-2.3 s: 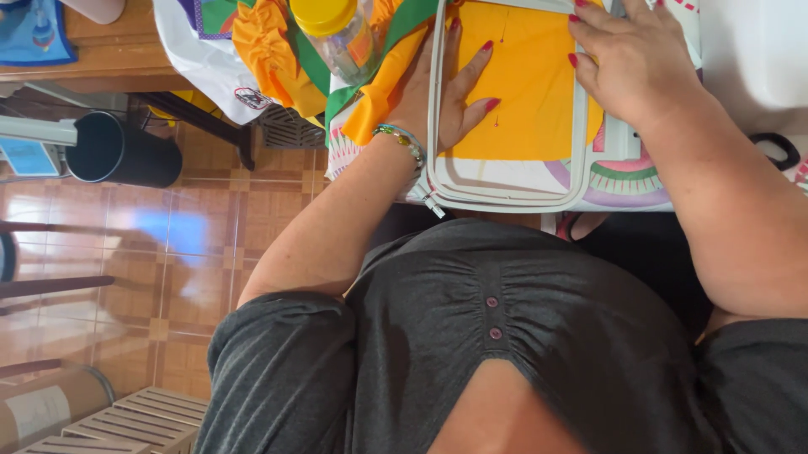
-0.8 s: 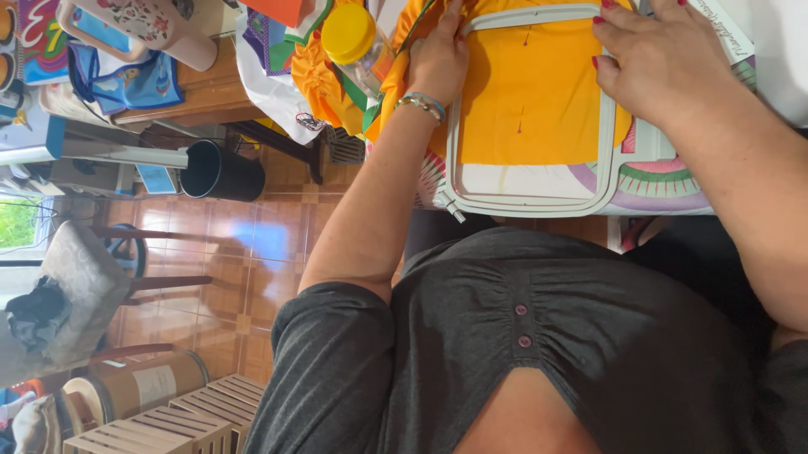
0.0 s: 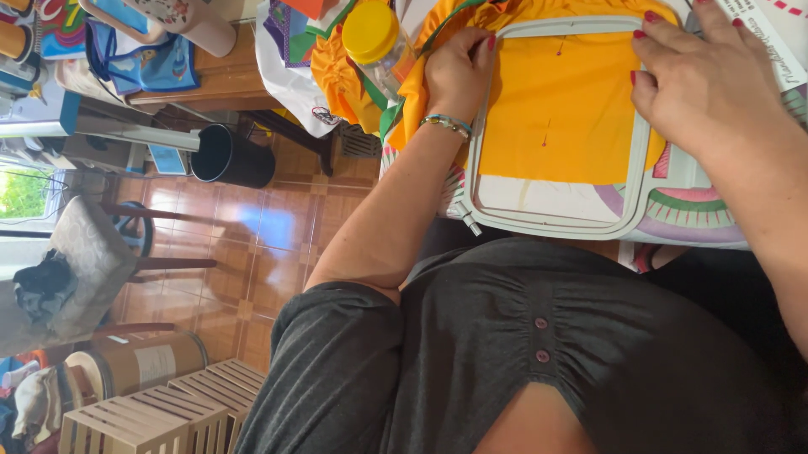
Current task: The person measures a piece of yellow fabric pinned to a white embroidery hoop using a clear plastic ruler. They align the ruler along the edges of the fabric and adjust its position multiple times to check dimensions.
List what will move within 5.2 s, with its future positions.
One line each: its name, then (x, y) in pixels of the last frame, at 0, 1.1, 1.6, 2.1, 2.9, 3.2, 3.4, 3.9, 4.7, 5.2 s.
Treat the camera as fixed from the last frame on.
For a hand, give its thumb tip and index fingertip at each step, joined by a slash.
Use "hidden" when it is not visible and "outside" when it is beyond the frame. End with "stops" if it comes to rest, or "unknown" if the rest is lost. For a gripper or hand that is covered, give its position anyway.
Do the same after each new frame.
left hand: (489, 41)/(490, 39) (495, 53)/(502, 57) (517, 65)/(515, 72) (524, 97)/(505, 49) (554, 130)/(545, 66) (551, 149)/(549, 86) (552, 181)/(546, 108) (536, 214)/(535, 154) (523, 120)/(500, 64) (518, 113)/(493, 62)
right hand: (641, 74)/(641, 39) (652, 68)/(656, 58) unknown

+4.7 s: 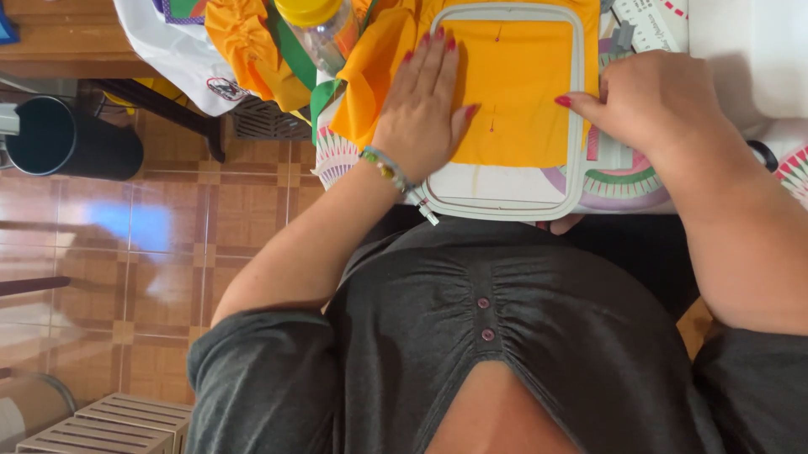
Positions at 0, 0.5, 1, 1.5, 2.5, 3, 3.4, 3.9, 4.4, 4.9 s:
left hand: (476, 105)/(454, 44) (466, 97)/(439, 42) (479, 122)/(488, 75) (489, 136)/(504, 90) (502, 75)/(504, 37) (503, 82)/(506, 39) (483, 83)/(467, 26) (478, 151)/(487, 91) (452, 114)/(443, 67) (413, 88)/(388, 97)
right hand: (563, 96)/(626, 123) (570, 119)/(604, 147) (558, 64)/(620, 75) (574, 19)/(602, 24) (580, 17)/(605, 42) (578, 21)/(601, 42) (570, 32)/(609, 57) (566, 126)/(608, 124) (560, 130)/(603, 133) (566, 114)/(604, 117)

